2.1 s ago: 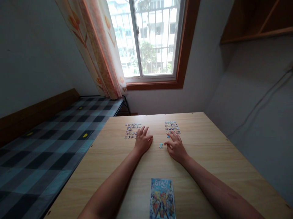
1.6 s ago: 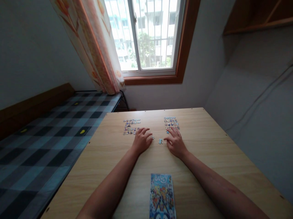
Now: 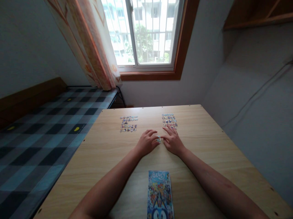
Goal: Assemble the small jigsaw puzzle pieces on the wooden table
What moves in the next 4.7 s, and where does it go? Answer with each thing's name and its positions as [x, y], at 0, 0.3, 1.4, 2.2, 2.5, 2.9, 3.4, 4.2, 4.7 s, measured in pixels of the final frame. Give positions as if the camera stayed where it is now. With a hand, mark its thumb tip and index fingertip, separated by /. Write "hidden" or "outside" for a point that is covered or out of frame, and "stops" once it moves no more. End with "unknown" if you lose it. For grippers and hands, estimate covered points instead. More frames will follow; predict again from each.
left hand: [158, 142]/[159, 139] [158, 142]/[159, 140] [159, 143]/[160, 144] [158, 143]/[159, 136] [159, 143]/[159, 137] [159, 142]/[159, 135] [151, 142]/[149, 130] [106, 137]/[98, 134] [108, 130]/[100, 127]
right hand: [164, 140]/[160, 138] [165, 139]/[161, 138] [166, 139]/[161, 138] [167, 137]/[162, 137] [166, 138]/[161, 139] [166, 139]/[162, 140] [170, 140]/[166, 130] [199, 133]/[202, 127] [198, 124]/[202, 120]

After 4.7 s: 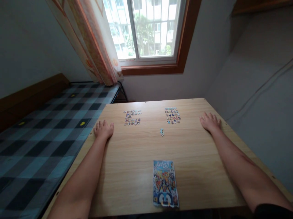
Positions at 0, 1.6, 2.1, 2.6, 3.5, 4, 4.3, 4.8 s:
left hand: [112, 123]/[104, 121] [100, 116]/[98, 113] [104, 116]/[98, 115] [105, 118]/[106, 118] [99, 120]/[98, 114] [100, 122]/[103, 117] [101, 120]/[98, 113] [103, 122]/[106, 116]

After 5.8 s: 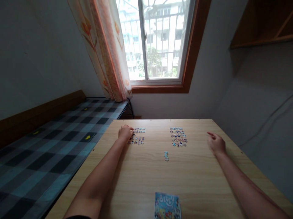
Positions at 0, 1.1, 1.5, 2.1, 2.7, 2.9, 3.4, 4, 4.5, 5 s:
small multicolored jigsaw piece: hidden hidden [135, 126] [161, 153] [169, 158] [169, 160] [167, 160] [167, 161] [169, 160] [169, 159]
left hand: [133, 131]/[133, 130] [134, 132]/[133, 131] [135, 127]/[133, 127] [159, 153]/[160, 154] [169, 160]/[170, 161] [169, 161]/[170, 161] [167, 161]/[167, 162] [165, 161]/[168, 162] [168, 162]/[170, 163] [169, 162]/[171, 163]
right hand: [210, 138]/[208, 133] [210, 138]/[207, 133] [210, 137]/[208, 132] [214, 139]/[210, 134] [181, 149]/[175, 150] [179, 152]/[174, 154] [181, 154]/[176, 155] [178, 155]/[171, 155] [175, 158]/[168, 158] [175, 159]/[167, 158]

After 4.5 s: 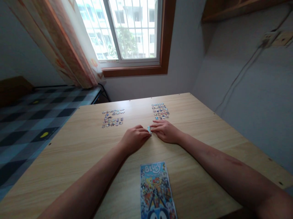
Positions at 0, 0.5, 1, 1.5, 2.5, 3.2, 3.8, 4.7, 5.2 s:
small dark patterned jigsaw piece: hidden hidden hidden hidden hidden hidden hidden [112, 112] [143, 134]
left hand: [150, 136]/[152, 137] [150, 136]/[153, 138] [144, 132]/[147, 132] [148, 136]/[150, 136] [144, 132]/[146, 133] [122, 119]/[123, 121] [112, 116]/[110, 117] [111, 112]/[110, 113] [142, 133]/[145, 131]
right hand: [156, 132]/[150, 133] [157, 132]/[148, 133] [158, 129]/[150, 128] [160, 132]/[153, 135] [159, 132]/[152, 136] [159, 128]/[154, 131] [159, 127]/[155, 130] [159, 127]/[155, 130] [155, 132]/[150, 134]

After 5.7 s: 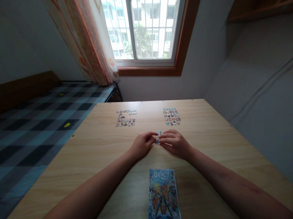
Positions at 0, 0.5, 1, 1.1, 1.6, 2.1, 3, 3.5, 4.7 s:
small dark patterned jigsaw piece: [157, 141] [160, 142] [168, 137] [167, 138] [162, 140] stops
left hand: [156, 140]/[158, 137] [157, 140]/[159, 139] [155, 142]/[159, 141] [154, 142]/[158, 141] [155, 143]/[161, 139] [156, 142]/[161, 140] [156, 143]/[161, 140] [156, 142]/[162, 140] [159, 148]/[163, 148]
right hand: [161, 144]/[158, 144] [162, 146]/[159, 148] [170, 139]/[169, 140] [169, 139]/[168, 141] [164, 143]/[161, 145] [163, 144]/[161, 145] [164, 143]/[161, 143] [164, 143]/[161, 143] [165, 140]/[160, 139]

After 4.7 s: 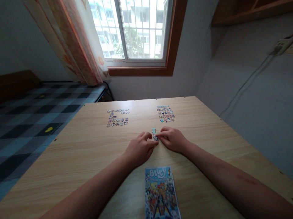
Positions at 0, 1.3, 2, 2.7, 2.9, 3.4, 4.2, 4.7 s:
left hand: [154, 146]/[158, 146] [150, 142]/[157, 139] [150, 142]/[156, 139] [153, 145]/[157, 135] stops

